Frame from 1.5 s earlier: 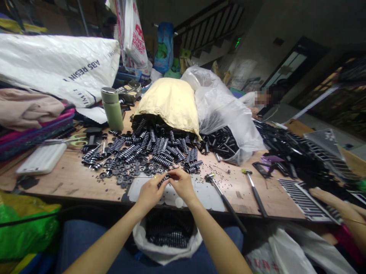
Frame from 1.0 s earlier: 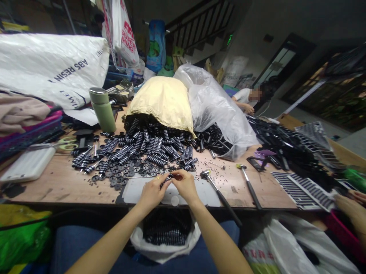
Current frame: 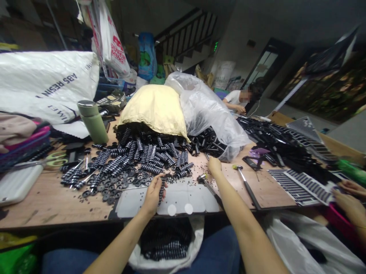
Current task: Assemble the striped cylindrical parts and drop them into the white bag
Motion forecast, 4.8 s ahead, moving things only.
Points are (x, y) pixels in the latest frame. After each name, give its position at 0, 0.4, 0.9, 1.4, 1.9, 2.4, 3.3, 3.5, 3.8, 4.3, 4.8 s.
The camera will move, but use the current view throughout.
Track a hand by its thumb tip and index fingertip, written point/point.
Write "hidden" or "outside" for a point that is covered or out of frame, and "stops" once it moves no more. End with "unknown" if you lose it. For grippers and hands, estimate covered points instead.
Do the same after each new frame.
hammer with black handle: (216, 197) (216, 197) (216, 197) (216, 197) (216, 197) (216, 197) (221, 193) (203, 218) (189, 220) (209, 203) (214, 205)
striped cylindrical part: (162, 187) (163, 181) (161, 187) (161, 202) (167, 208) (173, 207) (178, 195) (177, 194) (162, 199) (174, 238) (174, 238)
black plastic cover: (208, 158) (174, 176) (170, 189) (166, 201) (171, 207) (174, 207) (181, 195) (180, 193) (179, 207) (175, 240) (175, 240)
left hand: (161, 178)/(164, 175) (172, 178)/(170, 178) (171, 186)/(167, 184) (167, 181)/(169, 181) (170, 184)/(173, 185) (172, 185)/(176, 189) (168, 201)/(176, 195) (169, 202)/(177, 196) (181, 215)/(180, 197) (161, 184)/(166, 180) (159, 167)/(160, 163)
right hand: (208, 158)/(206, 158) (174, 189)/(173, 191) (166, 203)/(170, 173) (161, 222)/(168, 177) (164, 227)/(173, 179) (167, 221)/(174, 183) (217, 188)/(215, 195) (201, 213)/(200, 222) (186, 213)/(183, 223) (207, 201)/(210, 208) (206, 162)/(201, 160)

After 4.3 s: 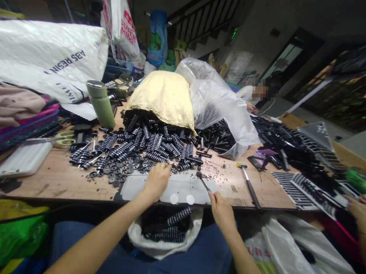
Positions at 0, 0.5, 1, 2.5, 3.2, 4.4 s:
hammer with black handle: (213, 198) (218, 200) (218, 200) (218, 200) (202, 206) (220, 197)
striped cylindrical part: hidden (165, 154) (171, 169) (174, 192) (176, 185) hidden
black plastic cover: (204, 155) (205, 153) (178, 176) (176, 192) (180, 185) hidden
left hand: (166, 174)/(171, 170) (166, 157)/(167, 153) (182, 171)/(175, 175) (178, 184)/(181, 180) (172, 189)/(181, 183) (190, 168)/(193, 166)
right hand: (210, 195)/(212, 202) (211, 157)/(207, 155) (174, 187)/(180, 170) (169, 207)/(181, 177) (201, 198)/(198, 205) (215, 175)/(213, 176)

